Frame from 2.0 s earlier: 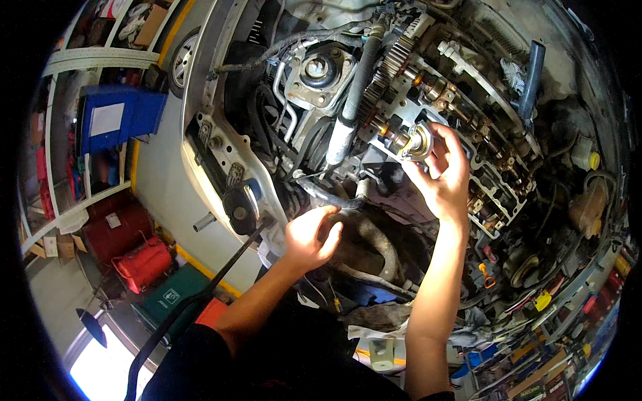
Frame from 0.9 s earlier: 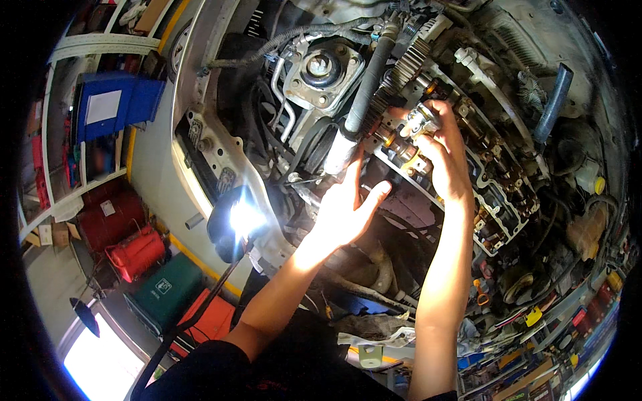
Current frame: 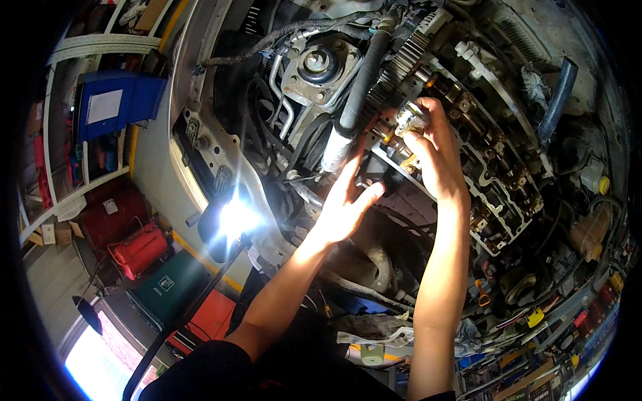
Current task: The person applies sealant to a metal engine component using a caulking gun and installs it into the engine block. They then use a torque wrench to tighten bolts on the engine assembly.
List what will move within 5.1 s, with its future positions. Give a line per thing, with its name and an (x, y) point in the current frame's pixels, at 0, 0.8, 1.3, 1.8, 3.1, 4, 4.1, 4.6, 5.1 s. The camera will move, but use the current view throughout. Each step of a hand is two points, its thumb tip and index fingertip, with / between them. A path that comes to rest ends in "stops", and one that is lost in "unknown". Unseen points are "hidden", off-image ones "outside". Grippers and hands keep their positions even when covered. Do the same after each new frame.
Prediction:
metal camshaft bearing cap: (411, 117) (416, 119) (389, 129) (389, 132) (386, 121) (385, 125) (389, 121) (390, 118) (385, 130)
left hand: (383, 190)/(362, 147) (378, 199)/(358, 152) (366, 212)/(354, 168) (365, 212)/(356, 171) (322, 271)/(312, 217) (294, 298)/(285, 234) (289, 302)/(280, 237) (285, 301)/(275, 254) (272, 301)/(263, 256)
right hand: (407, 128)/(412, 110) (406, 136)/(417, 104) (389, 147)/(405, 112) (383, 144)/(393, 107) (378, 133)/(397, 103) (380, 136)/(397, 105) (377, 136)/(397, 100) (381, 123)/(391, 114) (405, 141)/(428, 114)

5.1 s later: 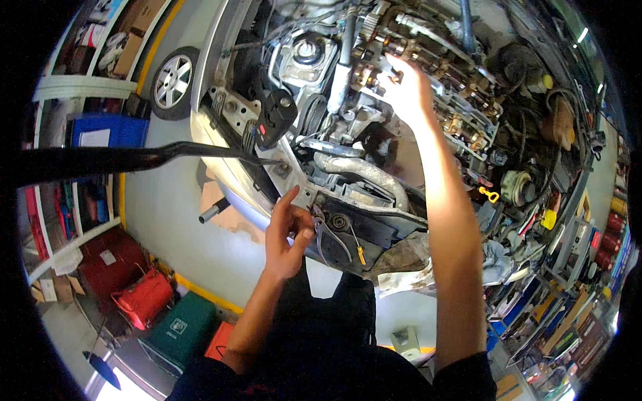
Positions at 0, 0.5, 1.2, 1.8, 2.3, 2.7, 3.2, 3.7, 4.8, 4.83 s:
small steel bolt: hidden hidden (452, 276) (435, 121) (367, 65) stops
small steel bolt: hidden hidden hidden (388, 167) (359, 81) (358, 82) hidden hidden hidden hidden
left hand: (311, 229)/(295, 187) (358, 247)/(364, 226) (425, 267)/(428, 258) (391, 182)/(390, 165) (356, 93)/(355, 82) (356, 89)/(352, 79) stops
right hand: (381, 76)/(390, 57) (448, 291)/(451, 288) (450, 272)/(455, 268) (433, 130)/(438, 127) (373, 69)/(374, 64) (371, 67)/(366, 65) (365, 70)/(364, 70) (365, 70)/(366, 65) stops

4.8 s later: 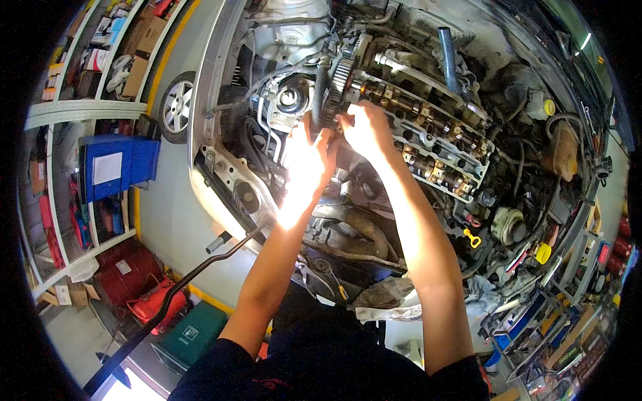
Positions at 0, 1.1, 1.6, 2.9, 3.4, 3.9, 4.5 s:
torque wrench with long extension: hidden (503, 317) hidden (521, 298) (500, 323) (499, 370) (420, 313)
small steel bolt: hidden (320, 130) hidden (306, 114) (308, 125) hidden hidden
left hand: (333, 144)/(330, 132) (330, 130)/(325, 126) (320, 127)/(312, 116) (314, 119)/(304, 113) (321, 127)/(317, 122) (353, 189)/(346, 169) (391, 219)/(415, 220)
right hand: (340, 121)/(349, 117) (408, 291)/(408, 288) (417, 307)/(420, 305) (501, 292)/(497, 297) (479, 330)/(480, 327) (498, 363)/(497, 352) (423, 331)/(413, 305)

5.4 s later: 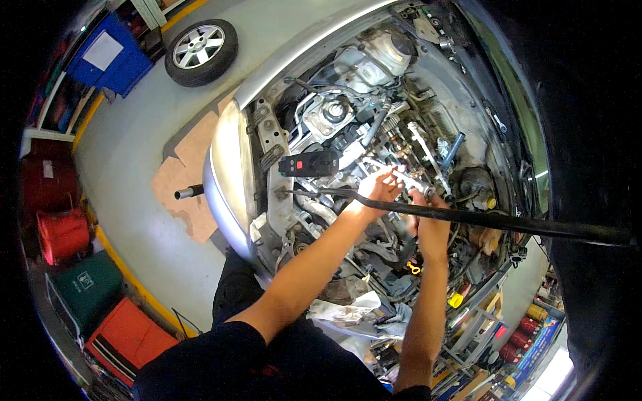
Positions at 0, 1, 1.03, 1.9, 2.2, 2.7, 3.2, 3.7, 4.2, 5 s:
torque wrench with long extension: (419, 186) (410, 153) (413, 154) (419, 151) (419, 152) (418, 151) (417, 151) (416, 149) (422, 153) (422, 153)
left hand: (390, 167)/(397, 164) (383, 151)/(389, 150) (385, 153)/(391, 152) (388, 147)/(395, 145) (387, 146)/(391, 146) (388, 151)/(390, 148) (389, 151)/(393, 144) (387, 144)/(396, 145) (392, 146)/(398, 149) (393, 155)/(401, 146)
right hand: (418, 194)/(417, 198) (405, 150)/(418, 146) (408, 150)/(422, 148) (417, 159)/(420, 143) (420, 160)/(421, 140) (422, 163)/(423, 140) (422, 158)/(417, 141) (417, 154)/(414, 141) (414, 161)/(421, 161) (419, 164)/(433, 160)

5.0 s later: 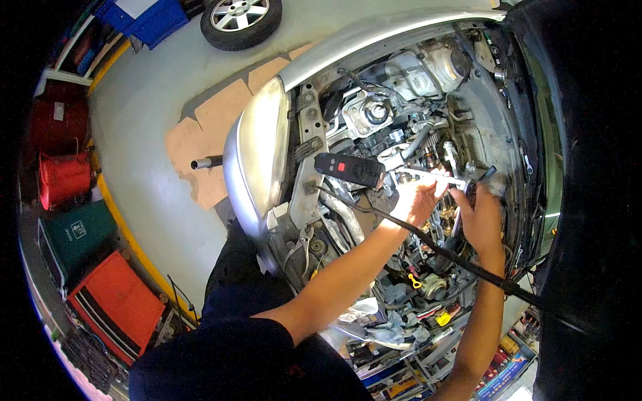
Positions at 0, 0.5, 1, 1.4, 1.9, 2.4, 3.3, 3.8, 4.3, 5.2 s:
torque wrench with long extension: (459, 183) (456, 190) (458, 191) (458, 191) (455, 183) (444, 184) (452, 191) (448, 193) (446, 179) (424, 161)
left hand: (430, 176)/(439, 168) (426, 172)/(428, 181) (429, 180)/(435, 180) (432, 182)/(436, 182) (428, 176)/(432, 174) (422, 164)/(430, 170) (427, 183)/(431, 185) (424, 182)/(431, 181) (421, 171)/(424, 183) (439, 152)/(443, 156)
right hand: (457, 195)/(468, 193) (464, 197)/(471, 181) (466, 198)/(472, 186) (457, 204)/(470, 205) (453, 192)/(469, 197) (446, 197)/(465, 200) (452, 205)/(466, 200) (446, 201)/(462, 207) (450, 189)/(460, 193) (390, 306)/(382, 304)

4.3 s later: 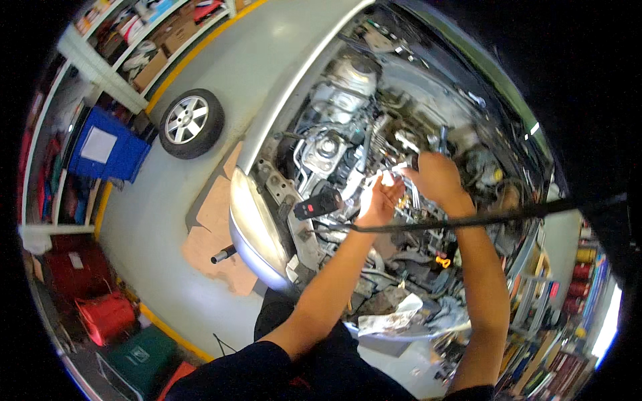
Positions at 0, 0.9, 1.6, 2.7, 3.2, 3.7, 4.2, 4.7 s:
torque wrench with long extension: (403, 167) (369, 167) (379, 163) (364, 139) (370, 140) (385, 153) (362, 134) (356, 129)
left hand: (383, 174)/(392, 181) (373, 154)/(385, 153) (387, 162)/(372, 153) (373, 139)/(357, 134) (380, 138)/(365, 131) (393, 153)/(377, 146) (370, 131)/(354, 131) (361, 130)/(350, 121)
right hand: (406, 174)/(419, 171) (430, 296)/(422, 298) (439, 298)/(437, 302) stops

